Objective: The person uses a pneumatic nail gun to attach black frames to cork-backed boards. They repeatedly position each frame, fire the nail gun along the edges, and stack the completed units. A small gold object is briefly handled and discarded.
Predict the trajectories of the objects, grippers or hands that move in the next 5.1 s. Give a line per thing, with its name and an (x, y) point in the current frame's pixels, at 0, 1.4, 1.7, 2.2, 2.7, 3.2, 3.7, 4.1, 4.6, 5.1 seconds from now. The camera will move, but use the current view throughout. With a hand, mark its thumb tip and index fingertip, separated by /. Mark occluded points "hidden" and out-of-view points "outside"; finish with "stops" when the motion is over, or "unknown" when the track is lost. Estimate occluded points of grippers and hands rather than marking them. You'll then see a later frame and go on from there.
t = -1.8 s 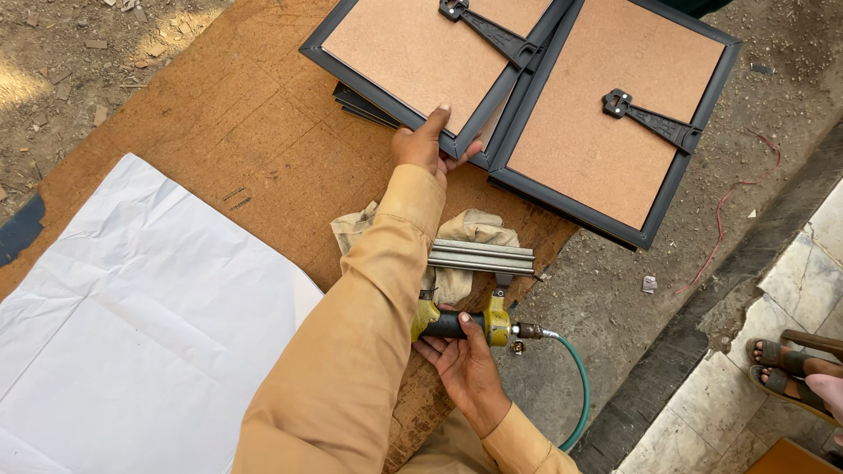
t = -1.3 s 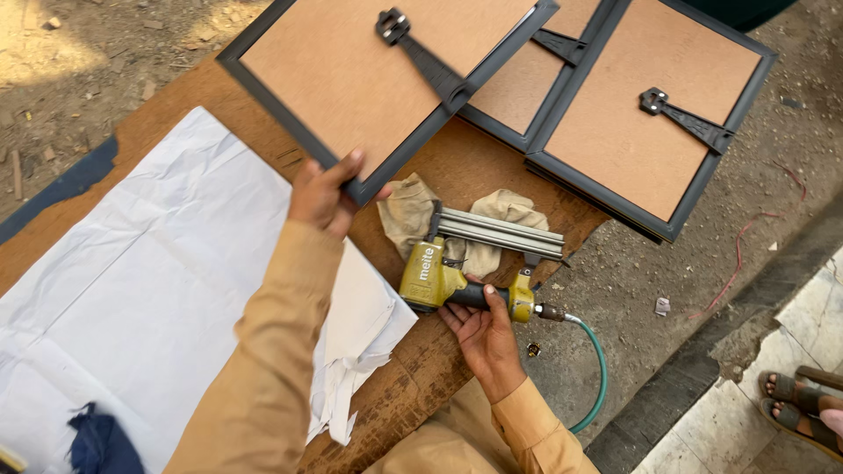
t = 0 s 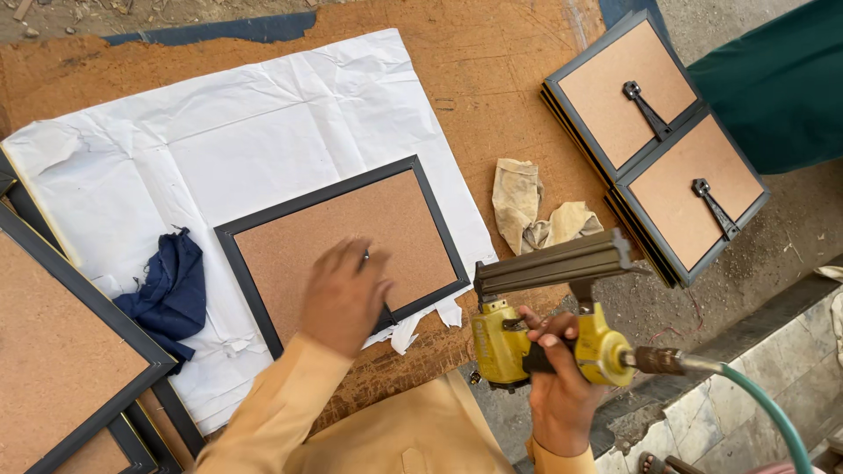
black picture frame with stand: (342, 257) (358, 267) (364, 266) (364, 259) (372, 254) (369, 254) (368, 245) (360, 255) (368, 243) (332, 158)
yellow pneumatic nail gun: (547, 323) (449, 188) (451, 195) (343, 235) (334, 232) (344, 275) (330, 262) (453, 318) (456, 329) (561, 334)
left hand: (392, 284)/(383, 255) (393, 207)/(370, 177) (398, 206)/(375, 175) (252, 215)/(240, 209) (271, 220)/(258, 207) (327, 303)/(304, 318) (326, 302)/(304, 320) (378, 213)/(350, 190) (401, 192)/(386, 164) (281, 229)/(271, 192)
right hand: (545, 337)/(571, 329) (449, 210)/(458, 199) (455, 216)/(463, 205) (349, 263)/(353, 245) (341, 258)/(343, 240) (355, 290)/(352, 280) (357, 279)/(347, 266) (462, 342)/(468, 332) (462, 359)/(471, 346) (562, 357)/(578, 351)

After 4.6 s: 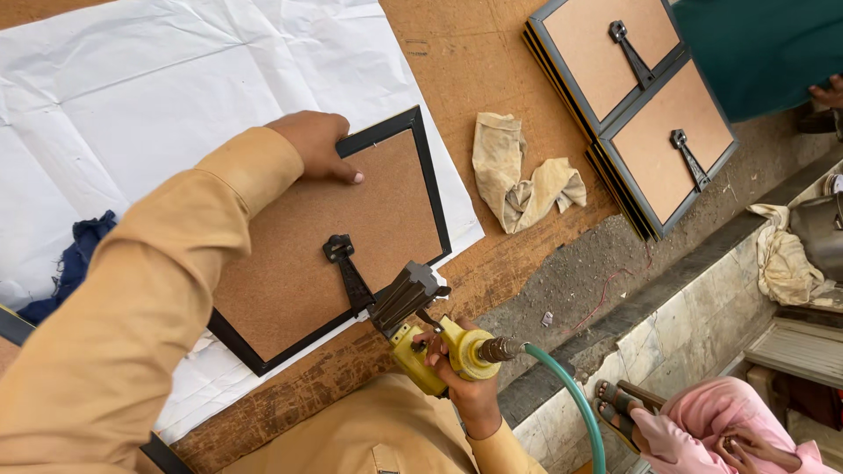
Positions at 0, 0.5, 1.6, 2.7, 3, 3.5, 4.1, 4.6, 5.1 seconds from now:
black picture frame with stand: (323, 244) (268, 151) (345, 268) (340, 267) (351, 274) (353, 273) (348, 259) (354, 251) (349, 252)
yellow pneumatic nail gun: (428, 332) (540, 333) (441, 188) (437, 257) (355, 248) (325, 246) (343, 275) (327, 289) (435, 258)
left hand: (356, 184)/(337, 151) (211, 243)/(194, 196) (376, 169)/(368, 152) (265, 193)/(235, 172) (260, 233)/(218, 215) (269, 236)/(224, 216) (291, 313)/(259, 340) (293, 321)/(278, 331) (303, 309)/(234, 300)
right hand: (436, 363)/(445, 350) (541, 358)/(558, 352) (443, 212)/(454, 198) (432, 276)/(449, 271) (350, 273)/(364, 265) (325, 275)/(335, 267) (354, 293)/(348, 271) (351, 311)/(338, 289) (442, 279)/(451, 272)

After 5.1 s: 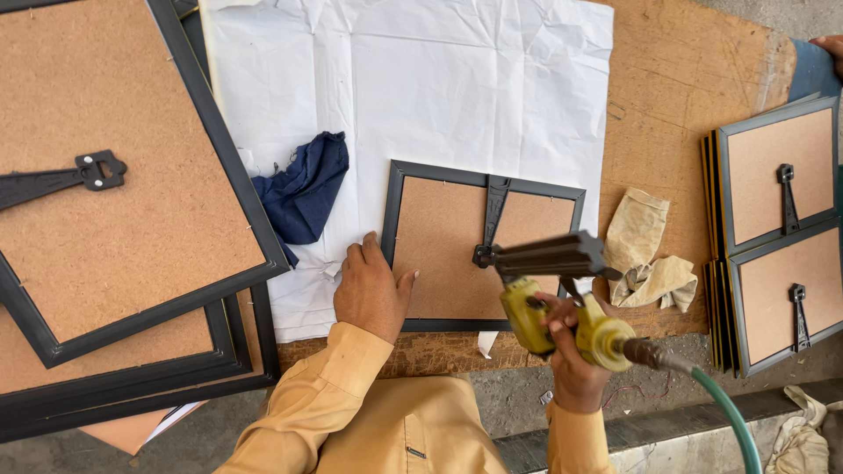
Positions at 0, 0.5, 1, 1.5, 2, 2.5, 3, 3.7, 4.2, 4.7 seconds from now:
black picture frame with stand: (481, 250) (496, 276) (139, 137) (47, 172) stops
black picture frame with stand: (780, 178) (780, 178) (780, 178) (780, 178) (780, 178) (763, 191) (739, 176) (756, 174) (532, 126) (425, 193)
yellow pneumatic nail gun: (560, 300) (592, 366) (601, 364) (576, 345) (568, 365) (601, 377) (603, 367) (612, 376) (631, 312) (616, 294)
left hand: (416, 275)/(371, 236) (429, 271)/(415, 254) (86, 279)/(71, 252) outside/(14, 273) (591, 196)/(585, 196) (710, 214)/(675, 204) (700, 184)/(670, 172) (699, 188)/(693, 164) (443, 175)/(442, 143) (335, 211)/(337, 192)
right hand: (555, 321)/(569, 320) (578, 379)/(596, 384) (583, 363)/(599, 369) (568, 362)/(591, 364) (555, 381)/(570, 384) outside outside (613, 392)/(625, 394) (650, 331)/(647, 334) (620, 315)/(567, 300)

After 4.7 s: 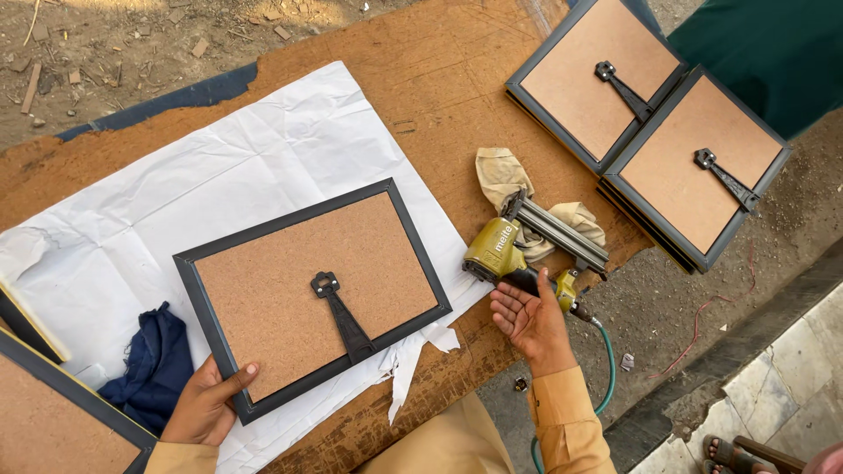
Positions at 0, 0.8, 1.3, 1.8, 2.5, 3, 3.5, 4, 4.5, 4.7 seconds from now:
yellow pneumatic nail gun: (533, 253) (514, 246) (507, 248) (507, 248) (507, 248) (507, 248) (507, 248) (527, 239) (374, 204) (368, 205)
left hand: (251, 365)/(253, 343) (232, 365)/(243, 354) (239, 372)/(250, 353) (242, 373)/(250, 359) (257, 356)/(258, 388) (278, 357)/(230, 364) (342, 237)/(317, 198) (355, 247)/(314, 205) stops
right hand: (547, 269)/(500, 286) (478, 283)/(512, 254) (480, 275)/(499, 254) (383, 311)/(398, 261) (386, 308)/(399, 258) (386, 303)/(405, 253) (531, 278)/(507, 275) (543, 247)/(550, 244) (392, 221)/(400, 213) (388, 220)/(395, 208)

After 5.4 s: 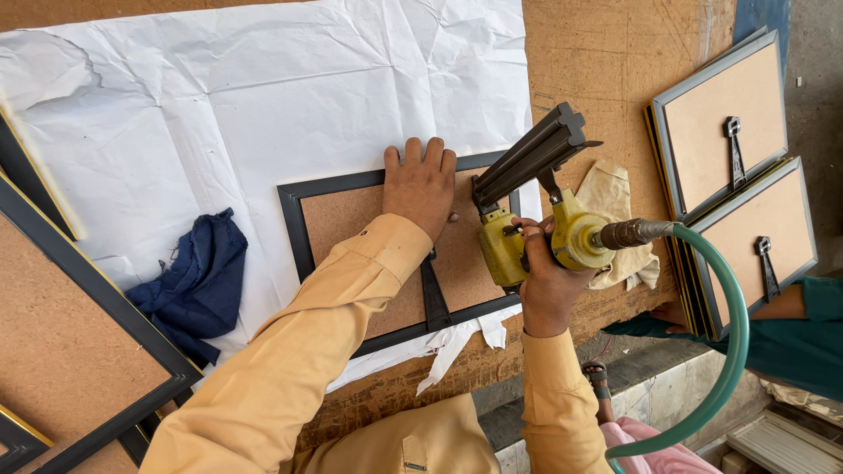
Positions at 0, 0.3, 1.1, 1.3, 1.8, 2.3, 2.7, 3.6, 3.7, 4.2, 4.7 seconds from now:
black picture frame with stand: (402, 253) (398, 253) (410, 256) (408, 256) (406, 258) (408, 246) (402, 254) (357, 174) (352, 182) (406, 267) (397, 278)
yellow pneumatic nail gun: (537, 211) (532, 206) (400, 247) (396, 244) (381, 315) (354, 324) (477, 362) (595, 366) (613, 363) (595, 332) (507, 236)
left hand: (453, 221)/(439, 162) (450, 219)/(437, 161) (316, 212)/(275, 179) (315, 208)/(280, 177) (343, 312)/(308, 325) (337, 302)/(314, 311) (396, 212)/(372, 183) (311, 203)/(306, 173) (316, 255)/(302, 225) (440, 326)/(438, 317) (422, 210)/(399, 184)
right hand: (529, 229)/(552, 226) (524, 227)/(546, 222) (404, 268)/(429, 254) (403, 262)/(428, 249) (392, 322)/(405, 314) (385, 326)/(386, 315) (484, 380)/(503, 371) (573, 390)/(596, 384) (590, 383)/(615, 379) (570, 347)/(598, 348) (502, 261)/(525, 245)

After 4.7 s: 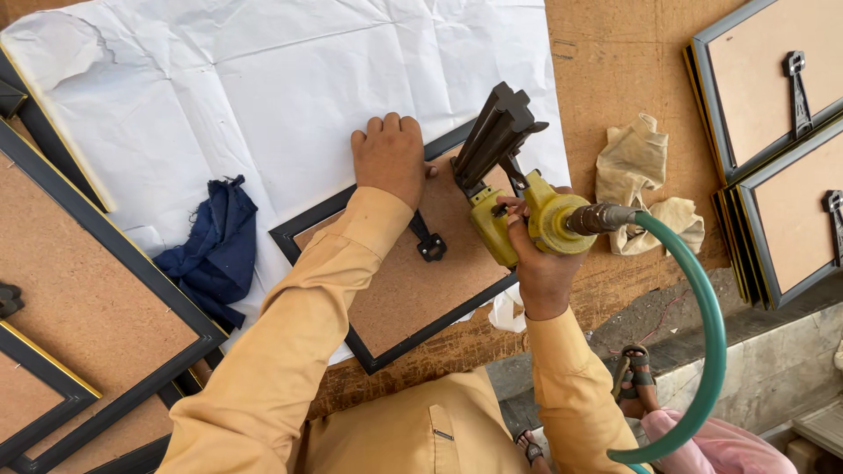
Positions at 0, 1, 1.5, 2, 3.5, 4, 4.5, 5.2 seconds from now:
black picture frame with stand: (408, 241) (415, 237) (418, 232) (416, 230) (406, 260) outside outside hidden
yellow pneumatic nail gun: (514, 187) (413, 249) (399, 240) (405, 302) (601, 268) (603, 266) (591, 267) (609, 318)
left hand: (433, 171)/(407, 143) (336, 225)/(310, 196) (333, 214)/(313, 195) (368, 308)/(349, 323) (379, 345)/(381, 330) (38, 456)/(12, 405) outside/(11, 398) (751, 48)/(743, 33)
right hand: (511, 218)/(536, 199) (418, 280)/(425, 267) (407, 275)/(424, 245) (412, 317)/(416, 304) (600, 287)/(618, 279) (603, 287)/(617, 283) (585, 284)/(604, 283) (602, 336)/(619, 334)

